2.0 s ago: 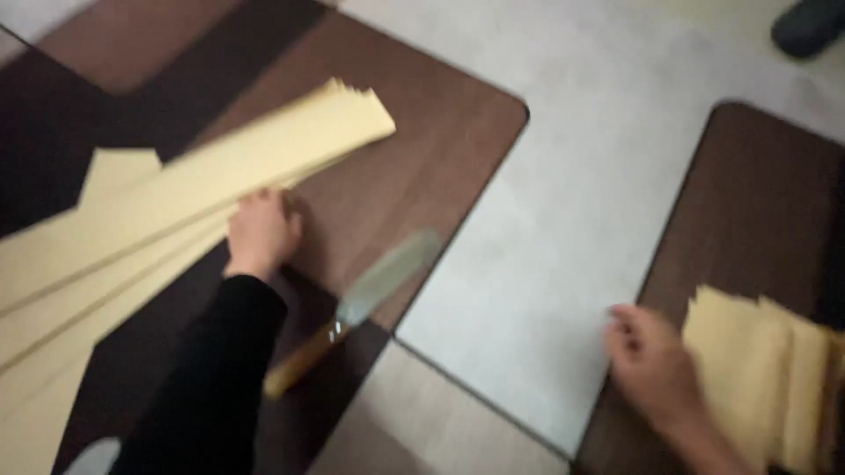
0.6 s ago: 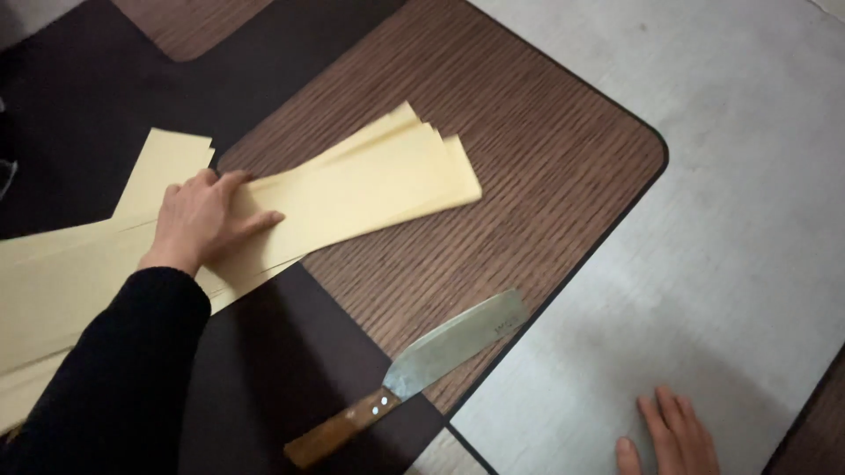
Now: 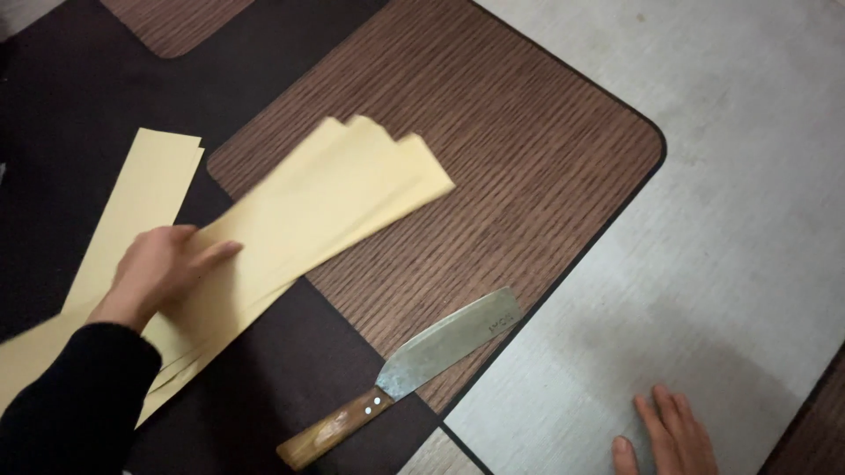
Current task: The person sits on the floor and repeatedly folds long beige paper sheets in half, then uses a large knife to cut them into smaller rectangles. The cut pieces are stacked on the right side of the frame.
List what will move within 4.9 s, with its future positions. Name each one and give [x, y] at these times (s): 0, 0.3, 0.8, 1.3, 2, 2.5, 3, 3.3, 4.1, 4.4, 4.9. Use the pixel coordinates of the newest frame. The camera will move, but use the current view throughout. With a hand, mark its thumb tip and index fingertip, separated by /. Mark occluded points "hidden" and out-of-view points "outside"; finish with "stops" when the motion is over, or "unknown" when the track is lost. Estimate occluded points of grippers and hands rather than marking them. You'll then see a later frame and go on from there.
bunch of long beige paper strips: [198, 290] [105, 314] [158, 296] [257, 249] [215, 291] stops
beige paper strip: hidden hidden hidden hidden [248, 250] [133, 270] [317, 296] [463, 317] [485, 378] [565, 410] outside
left hand: [238, 246]/[191, 231] [105, 275]/[45, 300] [165, 249]/[126, 246] [275, 167]/[264, 158] outside/[175, 443] outside/[182, 457] outside outside [310, 211]/[318, 198] outside/[716, 423] outside
right hand: [618, 436]/[641, 396] [617, 439]/[637, 398] [620, 441]/[643, 399] [626, 444]/[645, 401] outside outside [672, 434]/[612, 473] outside outside outside outside

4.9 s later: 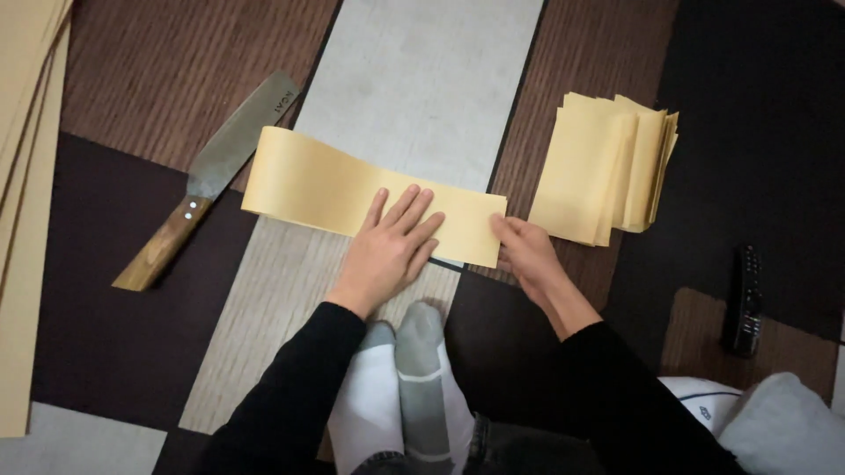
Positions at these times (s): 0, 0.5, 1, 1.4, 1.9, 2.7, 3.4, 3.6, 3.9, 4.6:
beige paper strip: [374, 201] [374, 202] [375, 203] [384, 204] [425, 225] [426, 225] [428, 228] [443, 230] [452, 240] [503, 230]
left hand: [438, 242]/[446, 216] [440, 246]/[445, 219] [439, 248]/[445, 219] [432, 243]/[437, 212] [323, 231]/[326, 194] [304, 213]/[309, 196] [306, 229]/[312, 178] [329, 214]/[300, 198] [338, 199]/[325, 183] [434, 160]/[423, 138]
right hand: [492, 217]/[490, 223] [489, 224]/[485, 228] [489, 225]/[485, 229] [502, 229]/[503, 231] [533, 239]/[530, 241] [536, 239]/[535, 248] [535, 241]/[536, 245] [542, 253]/[545, 257] [546, 282]/[551, 288] [468, 231]/[479, 207]

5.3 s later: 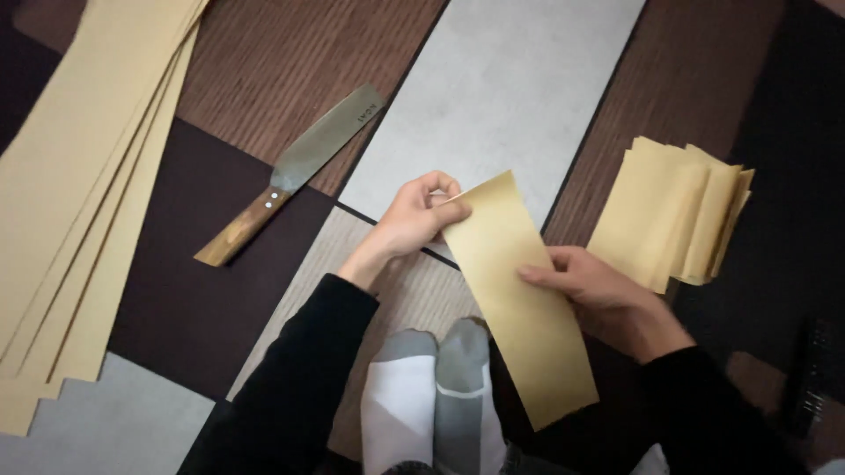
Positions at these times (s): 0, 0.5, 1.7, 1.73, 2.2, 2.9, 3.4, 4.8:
large knife with wooden handle: [289, 174] [298, 177] [406, 226] [408, 223] [462, 200] [414, 222] [427, 204] [269, 167]
beige paper strip: [522, 297] [560, 285] [571, 274] [567, 273] [545, 273] [568, 271] [553, 269] [551, 224]
left hand: [470, 207]/[460, 200] [286, 227]/[261, 211] [388, 255]/[370, 229] [394, 252]/[375, 226] [439, 228]/[421, 200] [396, 252]/[377, 221] [403, 233]/[385, 203] unknown
right hand: [506, 276]/[507, 276] [566, 258]/[554, 275] [577, 247]/[567, 260] [574, 248]/[564, 261] [551, 251]/[549, 263] [566, 259]/[565, 268] [552, 257]/[554, 266] [574, 187]/[567, 186]

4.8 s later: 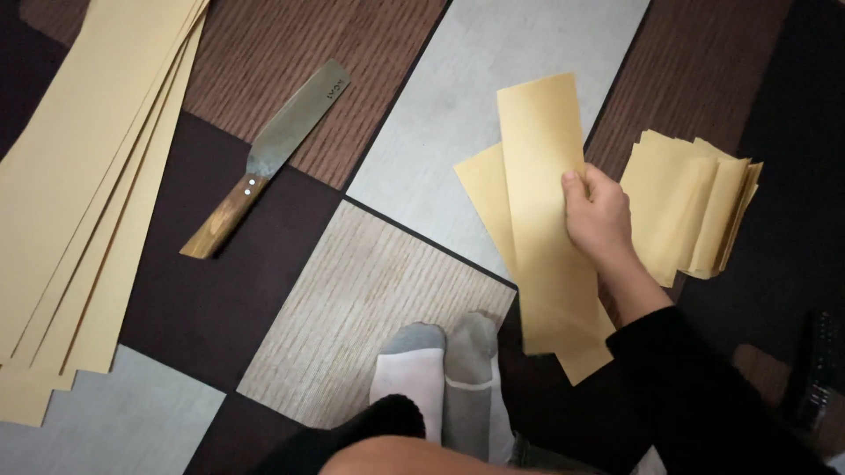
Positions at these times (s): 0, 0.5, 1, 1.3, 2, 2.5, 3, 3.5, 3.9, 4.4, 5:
beige paper strip: [549, 214] [539, 227] [545, 233] [552, 226] [420, 169] [460, 216] [462, 218] stops
right hand: [572, 177]/[565, 176] [545, 178]/[541, 190] [549, 178]/[544, 193] [548, 174]/[551, 187] [537, 229]/[534, 239] [526, 216]/[515, 224] [504, 226]/[503, 234] [505, 226]/[507, 240] stops

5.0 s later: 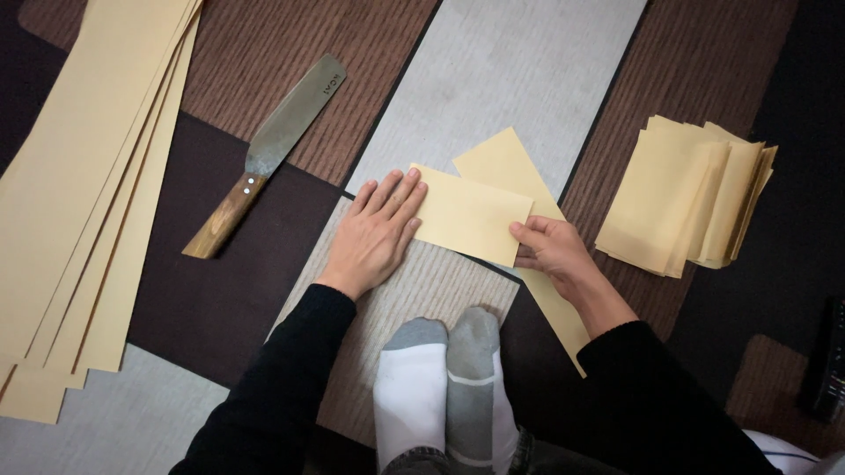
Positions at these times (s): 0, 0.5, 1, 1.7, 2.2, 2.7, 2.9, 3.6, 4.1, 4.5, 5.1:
large knife with wooden handle: [264, 157] [264, 157] [264, 157] [264, 157] [264, 157] [264, 157] [264, 157] [265, 159] [356, 188] [390, 215] [384, 214]
beige paper strip: [469, 215] [468, 215] [467, 215] [464, 216] [464, 217] [475, 199] [481, 197] [528, 222] [566, 205] [586, 199] [575, 202]
left hand: [418, 220]/[427, 182] [418, 220]/[427, 182] [422, 225]/[425, 188] [408, 205]/[414, 198] [411, 230]/[416, 185] [423, 182]/[397, 136] [433, 161]/[430, 168] [273, 200]/[233, 176] [352, 233]/[327, 197] [369, 250]/[354, 216] [360, 247]/[347, 213]
right hand: [508, 222]/[512, 236] [510, 223]/[511, 235] [509, 222]/[512, 234] [510, 223]/[510, 237] [510, 221]/[511, 235] [522, 214]/[523, 226] [539, 210]/[535, 227] [531, 230]/[528, 244] [575, 215]/[560, 226] [594, 208]/[575, 217] [586, 210]/[567, 218]

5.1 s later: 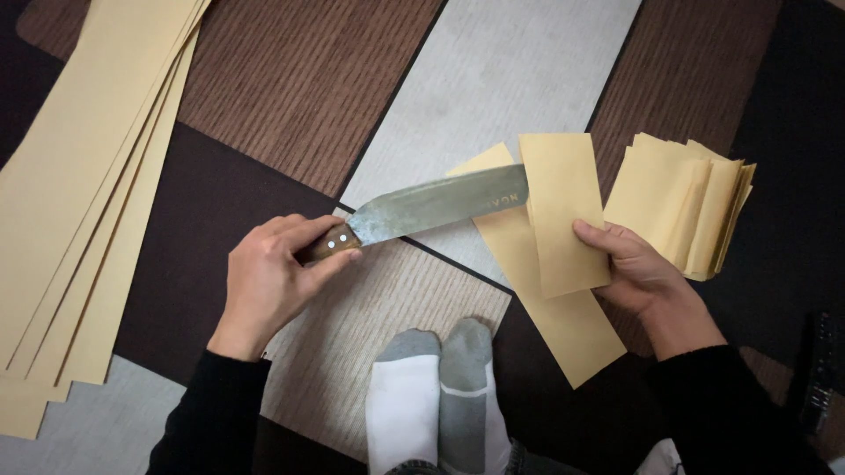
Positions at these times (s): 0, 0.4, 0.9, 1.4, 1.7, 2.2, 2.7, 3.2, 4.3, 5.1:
large knife with wooden handle: [378, 223] [410, 202] [442, 187] [412, 204] [440, 198] [262, 170] [262, 179] stops
beige paper strip: [564, 214] [518, 220] [511, 224] [545, 233] [516, 238] [678, 215] [648, 207] stops
beige paper strip: [532, 264] [532, 264] [532, 264] [532, 264] [532, 264] [532, 264] [532, 264] [538, 217] [450, 169] [472, 193]
left hand: [353, 256]/[341, 222] [390, 234]/[373, 203] [420, 215]/[405, 184] [388, 236]/[375, 202] [416, 232]/[402, 197] [263, 200]/[243, 199] [332, 200]/[320, 173] [460, 217]/[437, 186] [407, 195]/[413, 151] [499, 251]/[501, 215]
right hand: [574, 221]/[556, 229] [527, 234]/[525, 243] [520, 234]/[521, 243] [555, 243]/[556, 251] [529, 248]/[529, 255] [674, 223]/[675, 223] [542, 259]/[589, 219] [558, 227]/[564, 223] [515, 220]/[515, 222] [510, 223]/[512, 232]

